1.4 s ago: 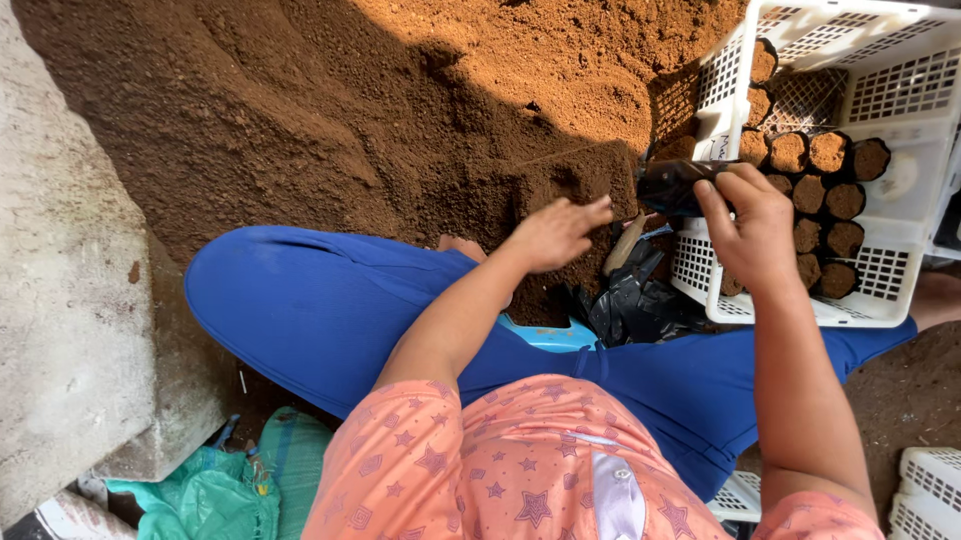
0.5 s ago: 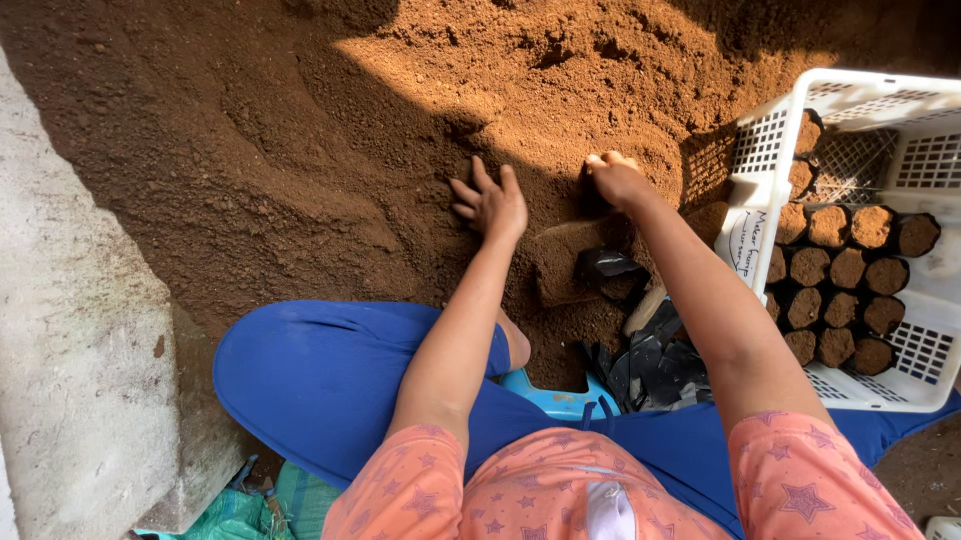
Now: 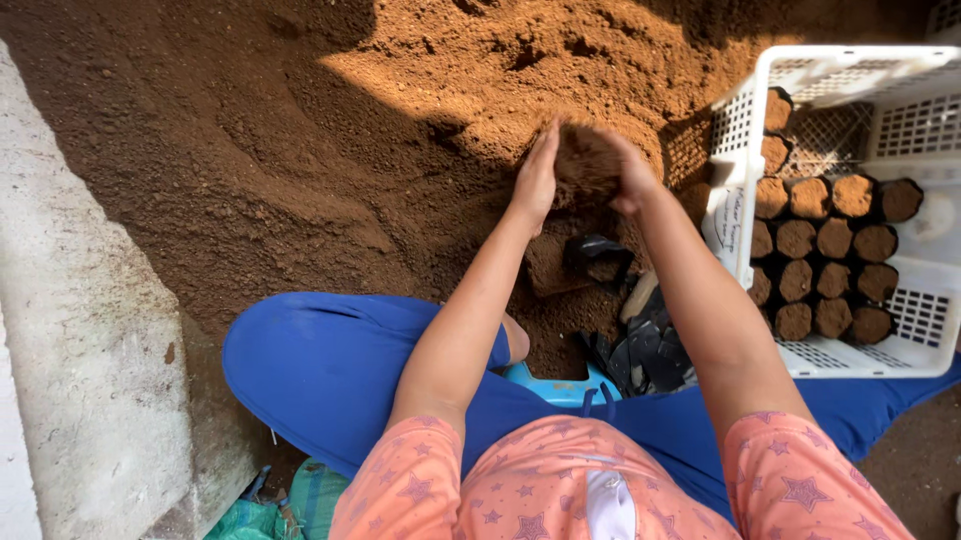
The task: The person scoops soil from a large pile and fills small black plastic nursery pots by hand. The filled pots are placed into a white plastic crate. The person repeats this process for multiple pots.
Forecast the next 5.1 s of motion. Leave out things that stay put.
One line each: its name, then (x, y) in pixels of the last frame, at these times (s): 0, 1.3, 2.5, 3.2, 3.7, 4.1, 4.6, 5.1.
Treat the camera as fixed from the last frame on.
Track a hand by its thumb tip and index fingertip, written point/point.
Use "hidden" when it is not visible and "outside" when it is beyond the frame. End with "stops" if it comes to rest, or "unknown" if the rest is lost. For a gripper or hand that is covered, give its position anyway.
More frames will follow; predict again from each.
black plastic nursery pot: (598, 258) (612, 242) (599, 250) (600, 245) (600, 247) (608, 248) (611, 250) (601, 254)
left hand: (555, 131)/(555, 115) (594, 252)/(598, 234) (582, 255)/(593, 227) (577, 254)/(609, 223) (576, 254)/(614, 222) (588, 261)/(604, 226) (596, 246)/(583, 250) (586, 257)/(572, 262)
right hand: (598, 127)/(570, 141) (699, 197)/(674, 189) (612, 292)/(623, 244) (614, 282)/(620, 257) (605, 293)/(597, 261) (624, 270)/(637, 267) (638, 253)/(642, 266) (628, 253)/(639, 266)

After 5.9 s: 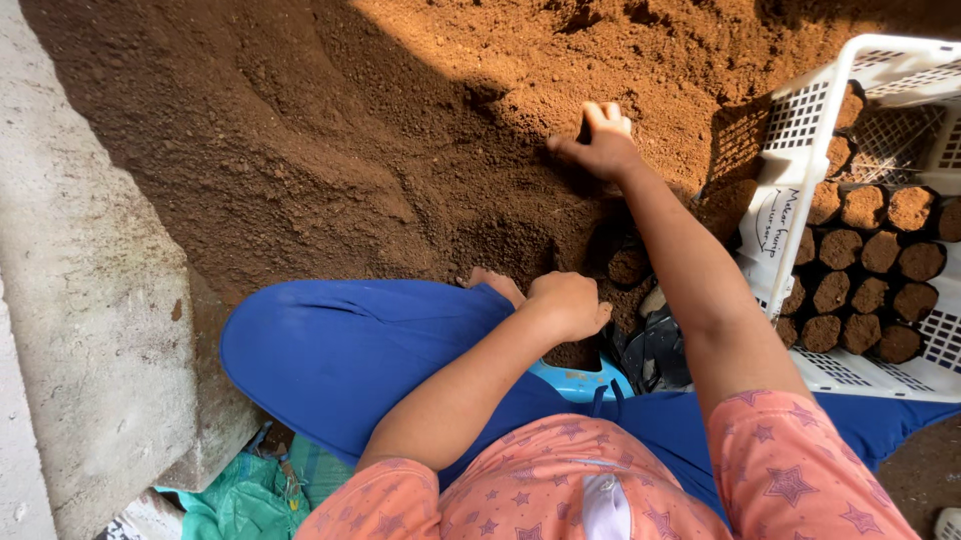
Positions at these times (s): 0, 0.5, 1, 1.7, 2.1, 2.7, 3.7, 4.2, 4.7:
black plastic nursery pot: (620, 258) (620, 258) (652, 261) (635, 256) (644, 263) (668, 287) (728, 356) (799, 362) outside
left hand: (609, 309)/(580, 308) (626, 272)/(608, 260) (627, 279)/(639, 235) (614, 265)/(603, 258) (620, 257)/(605, 249) (627, 270)/(613, 271) (695, 362)/(694, 257) (720, 330)/(723, 240) (888, 297)/(896, 206)
right hand: (556, 148)/(581, 114) (684, 131)/(668, 122) (758, 213)/(733, 226) (627, 254)/(639, 267) (655, 261)/(670, 269) (695, 278)/(696, 286) (820, 328)/(725, 265) (709, 333)/(760, 242) outside

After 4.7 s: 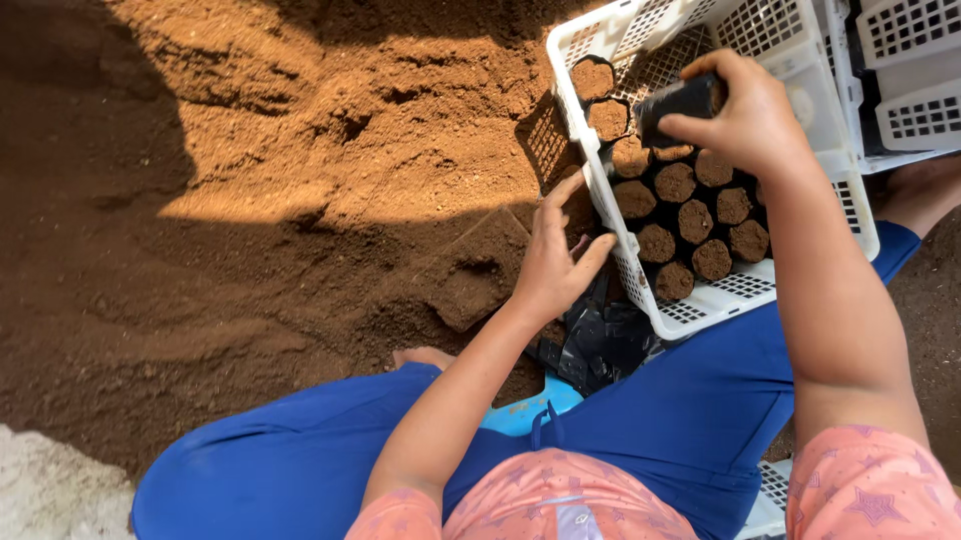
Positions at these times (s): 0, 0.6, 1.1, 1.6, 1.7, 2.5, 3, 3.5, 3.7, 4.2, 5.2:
black plastic nursery pot: (679, 110) (636, 113) (645, 108) (635, 108) stops
black plastic nursery pot: hidden hidden hidden hidden hidden (559, 288) (551, 280) (542, 273) (541, 287) (536, 285) (517, 281)
left hand: (614, 239)/(576, 176) (549, 217)/(522, 179) (539, 211)/(518, 181) (539, 263)/(529, 243) (539, 276)/(529, 256) (551, 292)/(528, 278) (551, 294)/(535, 293) (543, 297)/(506, 279) (527, 284)/(488, 286) (508, 282)/(492, 302) (504, 278)/(470, 280)
right hand: (671, 127)/(695, 76) (623, 135)/(623, 91) (627, 124)/(640, 74) (584, 310)/(590, 287) (584, 312)/(584, 294) (601, 281)/(603, 276) (575, 279)/(590, 286) (569, 290)/(598, 270) (572, 278)/(594, 276) (554, 277)/(575, 298) (534, 272)/(559, 278)

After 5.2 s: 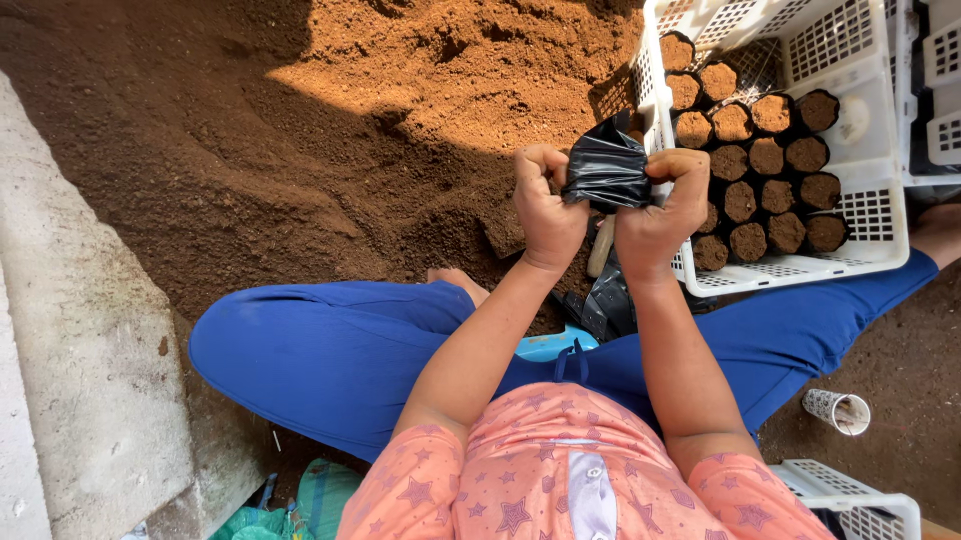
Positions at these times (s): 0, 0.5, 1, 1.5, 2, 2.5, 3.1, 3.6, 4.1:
black plastic nursery pot: (607, 170) (585, 166) (485, 192) (377, 159) (376, 154) (364, 93) (355, 121) (412, 110) hidden
left hand: (589, 171)/(561, 161) (560, 175)/(544, 185) (464, 184)/(466, 168) (357, 150)/(368, 129) (369, 143)/(372, 132) (341, 104)/(334, 90) (333, 115)/(346, 111) (381, 109)/(385, 96) (422, 107)/(429, 91)
right hand: (627, 162)/(655, 167) (607, 167)/(618, 186) (490, 202)/(501, 180) outside/(586, 6) (449, 28)/(465, 41) (516, 57)/(525, 77) (470, 81)/(494, 96) (501, 43)/(485, 61) (492, 17)/(467, 37)

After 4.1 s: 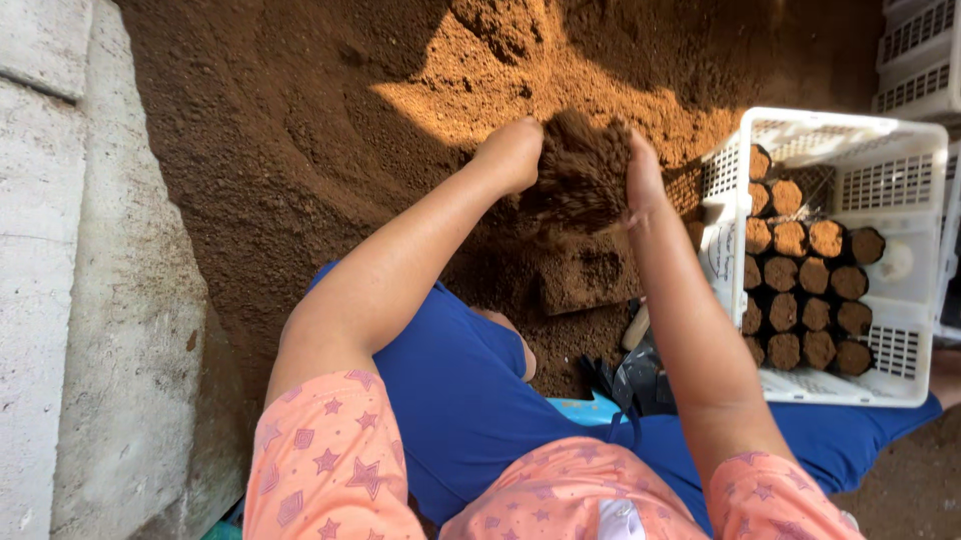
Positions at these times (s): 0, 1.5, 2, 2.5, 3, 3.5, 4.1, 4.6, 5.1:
black plastic nursery pot: hidden (547, 147) (597, 294) (602, 300) (589, 294) (624, 295) (644, 292) (636, 288) (644, 288)
left hand: (515, 167)/(523, 152) (521, 158)/(553, 128) (573, 289)/(607, 273) (578, 294)/(603, 270) (576, 258)/(589, 246) (570, 232)/(625, 241) (600, 255)/(639, 248) (592, 245)/(644, 280) (576, 242)/(639, 241)
right hand: (621, 115)/(589, 123) (551, 228)/(557, 205) (678, 215)/(662, 221) (641, 261)/(624, 263) (591, 293)/(609, 293) (636, 295)/(635, 286) (664, 279)/(659, 274) (669, 283)/(670, 257) (652, 275)/(656, 267)

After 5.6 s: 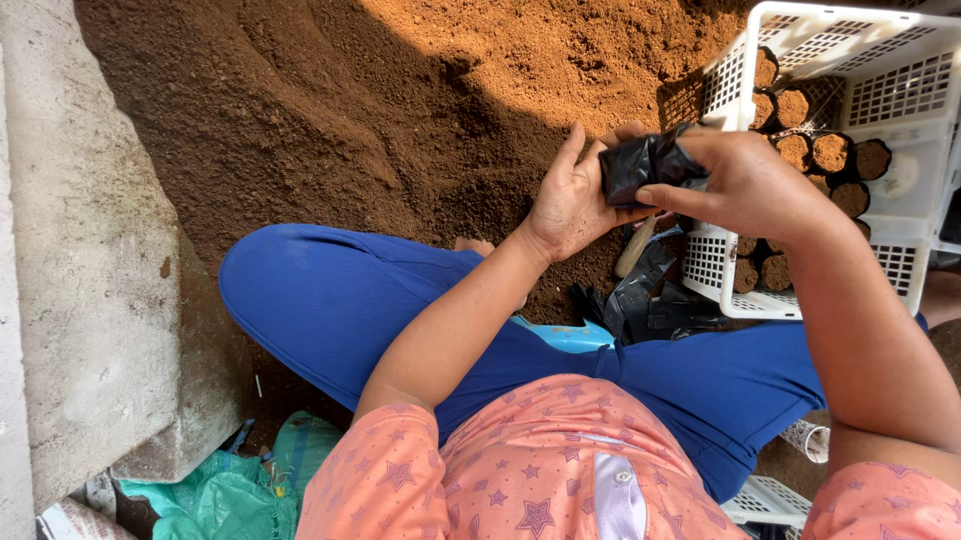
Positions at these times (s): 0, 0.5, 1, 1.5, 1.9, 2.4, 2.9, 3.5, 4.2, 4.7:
black plastic nursery pot: (646, 168) (643, 175) (648, 211) (694, 265) (617, 206) (585, 175) (585, 175) (585, 175) (615, 183) (609, 185)
left hand: (576, 125)/(642, 131) (601, 152)/(650, 163) (616, 182)/(651, 207) (621, 256)/(643, 226) (557, 149)/(563, 135) (401, 77)/(409, 63) (449, 86)/(463, 86) (612, 50)/(609, 48) (587, 185)/(613, 166) (587, 187)/(587, 169)
right hand: (653, 199)/(678, 187) (686, 138)/(699, 113) (667, 243)/(679, 223) (712, 259)/(719, 258) (621, 216)/(630, 212) (548, 101)/(551, 105) (527, 90)/(511, 90) (723, 57)/(689, 51) (717, 117)/(675, 106) (685, 107)/(659, 104)

